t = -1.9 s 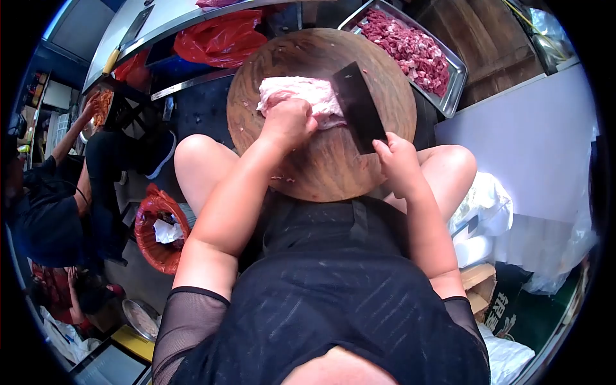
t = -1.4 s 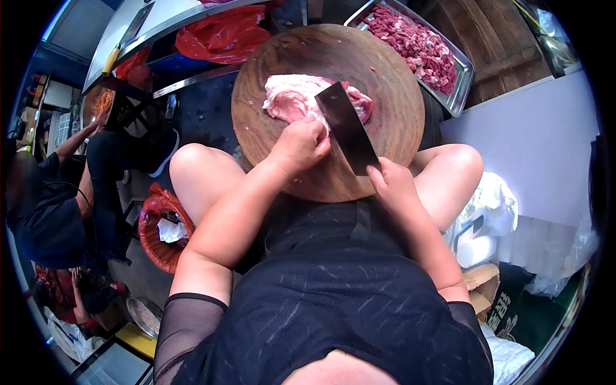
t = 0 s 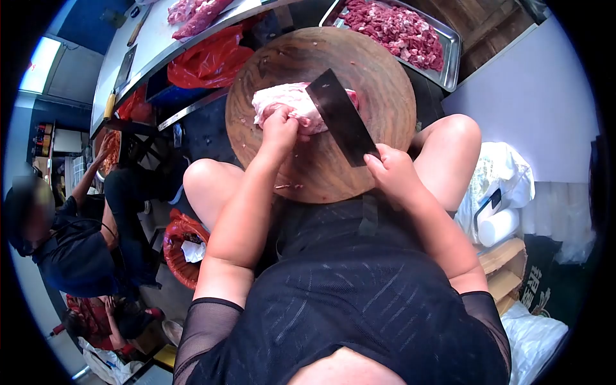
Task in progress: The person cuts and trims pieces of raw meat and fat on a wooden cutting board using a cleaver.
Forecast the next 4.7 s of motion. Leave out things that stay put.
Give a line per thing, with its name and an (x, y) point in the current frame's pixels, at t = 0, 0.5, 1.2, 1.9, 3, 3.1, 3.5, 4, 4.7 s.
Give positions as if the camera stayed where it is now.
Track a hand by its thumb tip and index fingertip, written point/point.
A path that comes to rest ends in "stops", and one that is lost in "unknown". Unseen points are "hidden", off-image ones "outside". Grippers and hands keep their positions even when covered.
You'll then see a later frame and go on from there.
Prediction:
dark steel cleaver: (343, 118) (345, 123) (301, 90) (324, 125) (348, 119) (329, 125) (373, 109) (351, 113) (349, 119)
large slab of raw meat: (298, 104) (299, 104) (276, 111) (277, 109) (285, 114) (282, 115) (302, 106) (291, 105) (299, 105)
left hand: (297, 120)/(301, 116) (303, 121)/(300, 116) (309, 130)/(310, 132) (300, 137)/(306, 139) (277, 146)/(267, 127) (281, 131)/(268, 117) (272, 108)/(267, 104) (306, 119)/(302, 113) (308, 119)/(297, 118)
right hand: (368, 157)/(370, 156) (374, 162)/(376, 161) (328, 122)/(332, 119) (349, 157)/(356, 160) (367, 154)/(370, 159) (358, 158)/(361, 160) (398, 139)/(403, 144) (376, 150)/(380, 157) (378, 147)/(387, 147)

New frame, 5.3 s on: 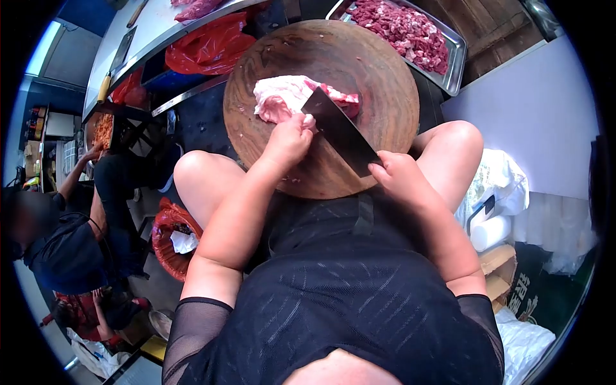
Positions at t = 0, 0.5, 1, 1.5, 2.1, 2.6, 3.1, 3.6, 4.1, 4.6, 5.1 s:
dark steel cleaver: (341, 133) (303, 93) (332, 95) (294, 85) (337, 110) (319, 108) (283, 81) (354, 66) (321, 99) (313, 119) (271, 70)
large slab of raw meat: (294, 97) (278, 105) (287, 105) (274, 105) (288, 103) (285, 100) (268, 100) (293, 103) (280, 102) (273, 100) (276, 111)
left hand: (305, 129)/(305, 126) (301, 131)/(308, 127) (289, 131)/(293, 127) (291, 130)/(301, 126) (286, 134)/(287, 125) (269, 113)/(266, 99) (291, 122)/(287, 105) (260, 166)/(253, 145) (284, 117)/(275, 118) (292, 137)/(292, 140) (281, 139)/(286, 136)
right hand: (373, 166)/(379, 166) (328, 126)/(334, 123) (354, 136)/(359, 138) (313, 122)/(316, 117) (359, 148)/(363, 149) (347, 143)/(352, 142) (308, 115)/(312, 108) (372, 95)/(379, 104) (347, 132)/(349, 132) (340, 151)/(346, 148) (292, 94)/(300, 90)

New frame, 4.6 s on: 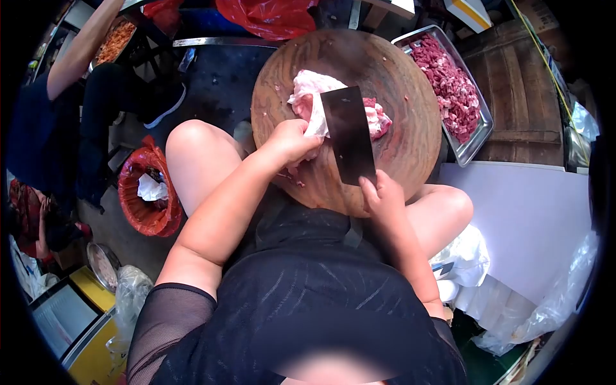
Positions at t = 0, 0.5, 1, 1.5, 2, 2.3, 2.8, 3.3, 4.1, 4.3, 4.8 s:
dark steel cleaver: (348, 137) (330, 67) (343, 129) (328, 55) (378, 110) (335, 121) (317, 108) (322, 122) (304, 119) (276, 99) (330, 142)
large slab of raw meat: (318, 98) (315, 110) (315, 111) (324, 114) (329, 104) (348, 104) (343, 101) (348, 117) (337, 119) (337, 102) (355, 125)
left hand: (319, 142)/(316, 144) (307, 138)/(310, 137) (302, 150)/(313, 139) (292, 159)/(299, 155) (314, 111)/(300, 93) (302, 116)/(297, 106) (310, 123)/(304, 117) (299, 123)/(292, 115) (307, 139)/(309, 132) (307, 135)/(306, 133) (299, 143)/(301, 138)
right hand: (360, 179)/(364, 177) (338, 101)/(345, 101) (356, 168)/(363, 169) (340, 88)/(349, 88) (385, 153)/(388, 157) (362, 158)/(371, 155) (349, 139)/(356, 135) (351, 156)/(355, 153) (346, 149)/(349, 150) (319, 126)/(321, 127) (364, 167)/(368, 169)

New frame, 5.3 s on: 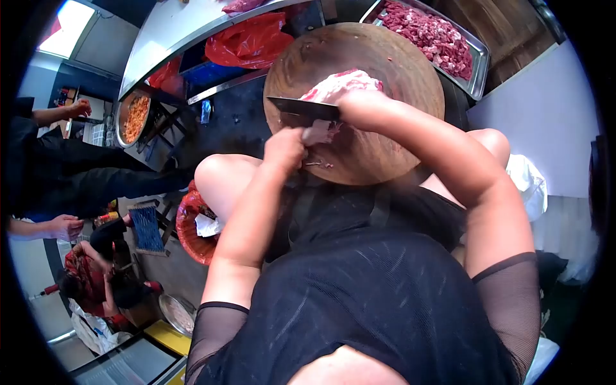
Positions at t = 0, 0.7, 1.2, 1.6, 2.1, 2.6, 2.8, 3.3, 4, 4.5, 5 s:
dark steel cleaver: (305, 109) (335, 39) (411, 68) (398, 98) (416, 82) (342, 87) (319, 66) (396, 88) (395, 92) (394, 87) (400, 74)
large slab of raw meat: (342, 87) (342, 32) (342, 43) stops
strip of white fat: hidden (298, 119) (346, 96) (345, 112) (323, 114) (334, 124) (334, 123) (314, 131) (341, 103) (317, 106) (346, 82)
left hand: (302, 145)/(306, 141) (297, 123)/(305, 110) (355, 97)/(358, 81) (347, 105)/(347, 97) (314, 122)/(314, 114) (322, 142)/(331, 136) (325, 143)/(333, 135) (307, 128)/(318, 115) (340, 112)/(347, 100) (298, 125)/(288, 124) (347, 96)/(347, 87)
right hand: (342, 117)/(343, 116) (370, 51)/(375, 51) (421, 96)/(428, 105) (415, 125)/(420, 127) (423, 111)/(427, 114) (378, 118)/(378, 121) (351, 92)/(353, 93) (423, 104)/(429, 108) (419, 106)/(423, 111) (417, 103)/(423, 107) (424, 98)/(429, 105)

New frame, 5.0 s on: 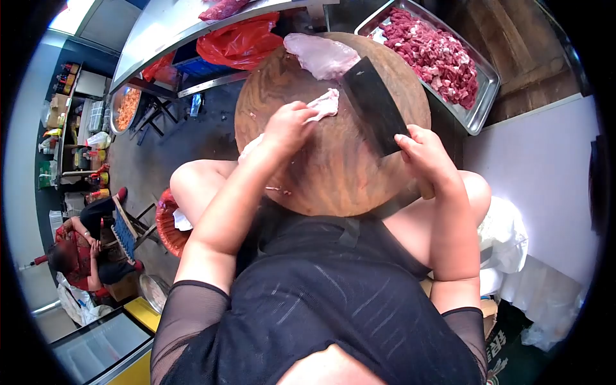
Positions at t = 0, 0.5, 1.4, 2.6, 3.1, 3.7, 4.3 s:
dark steel cleaver: (375, 107) (357, 108) (331, 108) (322, 114) (299, 99) (363, 120) (301, 92)
strip of white fat: (316, 108) (272, 135) (268, 138) (262, 139) (258, 144) (304, 129) (292, 130)
left hand: (314, 124)/(315, 113) (319, 126)/(320, 123) (327, 114)/(335, 101) (322, 117)/(324, 109) (321, 121)/(320, 117) (305, 134)/(302, 113) (272, 123)/(272, 116)
right hand: (398, 138)/(403, 148) (379, 133)/(383, 141) (370, 137)/(374, 139) (363, 145)/(365, 146) (343, 124)/(344, 124) (393, 167)/(397, 163) (338, 144)/(340, 126)

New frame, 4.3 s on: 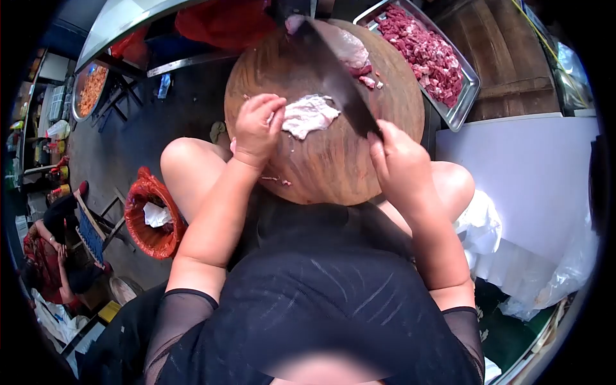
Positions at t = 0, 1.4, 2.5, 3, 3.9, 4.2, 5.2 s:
dark steel cleaver: (337, 81) (319, 119) (353, 132) (300, 124) (277, 112) (349, 144) (243, 66)
strip of white fat: (302, 117) (292, 123) (287, 125) (271, 126) stops
left hand: (280, 109)/(281, 101) (281, 124)/(284, 115) (288, 127)/(277, 98) (257, 121)/(257, 116) (273, 126)/(272, 119) (269, 135)/(251, 102) (257, 137)/(256, 129)
right hand: (373, 139)/(374, 121) (349, 153)/(358, 154) (373, 172)/(380, 173) (333, 157)/(343, 159) (320, 144)/(323, 145) (370, 182)/(379, 186) (268, 86)/(278, 85)

